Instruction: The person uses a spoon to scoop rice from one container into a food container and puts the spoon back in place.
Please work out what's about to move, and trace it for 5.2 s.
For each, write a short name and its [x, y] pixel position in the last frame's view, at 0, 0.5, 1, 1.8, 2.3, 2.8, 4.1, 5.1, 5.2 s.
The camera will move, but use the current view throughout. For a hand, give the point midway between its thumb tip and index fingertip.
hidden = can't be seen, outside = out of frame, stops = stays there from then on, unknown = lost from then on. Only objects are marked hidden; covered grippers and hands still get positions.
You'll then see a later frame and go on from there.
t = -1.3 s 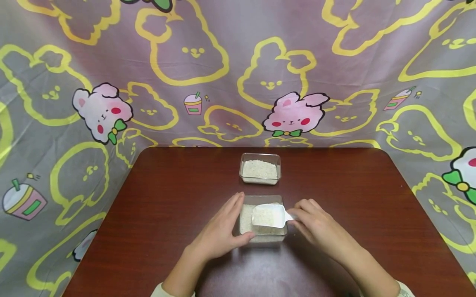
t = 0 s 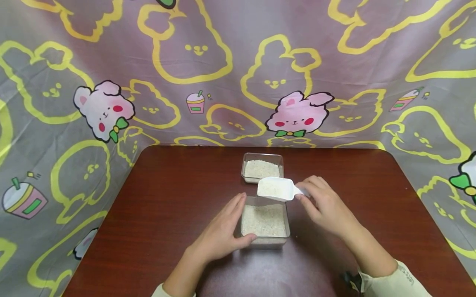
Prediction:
white plastic scoop: [283, 190] [286, 166] [285, 167] [285, 165] [291, 168] [280, 208] [259, 218] [278, 213] [279, 214]
right hand: [296, 194] [297, 171] [295, 170] [295, 168] [301, 174] [291, 210] [268, 220] [287, 214] [290, 216]

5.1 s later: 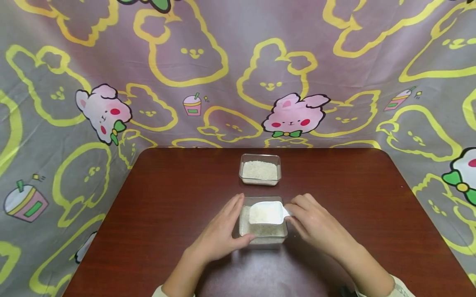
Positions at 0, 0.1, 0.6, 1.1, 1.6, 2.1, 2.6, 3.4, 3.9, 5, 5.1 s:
white plastic scoop: [274, 213] [276, 214] [278, 215] [280, 208] [283, 192] [282, 165] [270, 168] [274, 167] [279, 165] [274, 215] [273, 216]
right hand: [284, 214] [287, 215] [288, 217] [292, 210] [293, 195] [291, 171] [279, 167] [285, 166] [287, 170] [287, 214] [286, 213]

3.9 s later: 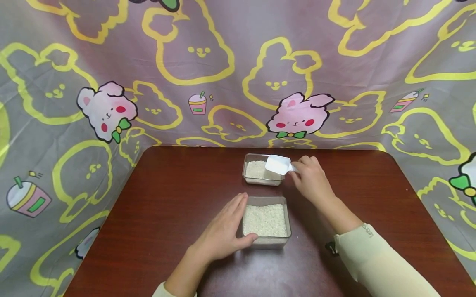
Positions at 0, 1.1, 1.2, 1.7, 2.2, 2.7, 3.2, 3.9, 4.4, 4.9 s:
white plastic scoop: [283, 165] [278, 214] [276, 216] [267, 216] [262, 217] [264, 216] [273, 215] [280, 212] [282, 204] [281, 174]
right hand: [291, 170] [291, 213] [290, 213] [281, 215] [268, 216] [273, 218] [282, 218] [290, 214] [292, 207] [292, 177]

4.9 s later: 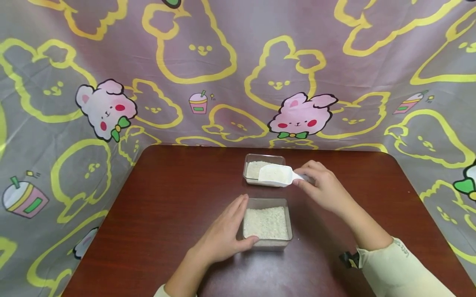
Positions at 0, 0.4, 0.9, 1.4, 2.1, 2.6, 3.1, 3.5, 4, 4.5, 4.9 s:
white plastic scoop: [283, 176] [276, 163] [268, 162] [271, 161] [286, 185] [273, 220] [265, 221] [266, 221] [280, 217] [284, 214] [286, 209]
right hand: [294, 179] [283, 166] [276, 163] [283, 160] [296, 188] [288, 217] [269, 225] [275, 225] [289, 219] [294, 216] [297, 212]

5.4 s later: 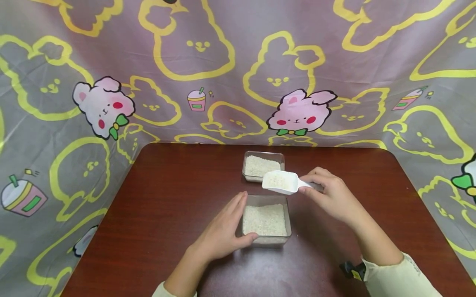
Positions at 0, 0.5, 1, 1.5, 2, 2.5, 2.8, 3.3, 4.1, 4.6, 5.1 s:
white plastic scoop: [289, 182] [291, 160] [286, 160] [285, 159] [289, 161] [294, 170] [288, 201] [270, 211] [263, 220] [264, 221] [270, 218]
right hand: [299, 187] [299, 165] [296, 165] [296, 160] [296, 166] [304, 177] [299, 202] [284, 207] [271, 225] [271, 225] [278, 221]

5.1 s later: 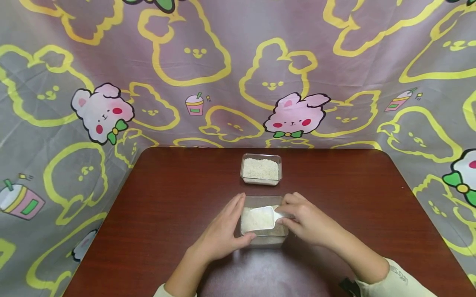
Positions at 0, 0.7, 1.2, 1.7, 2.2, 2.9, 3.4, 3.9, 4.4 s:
white plastic scoop: [268, 218] [276, 210] [277, 208] [277, 203] [280, 184] [276, 161] [270, 167] [275, 168] [281, 167]
right hand: [275, 220] [285, 212] [285, 210] [287, 205] [292, 186] [284, 164] [277, 169] [286, 167] [292, 165]

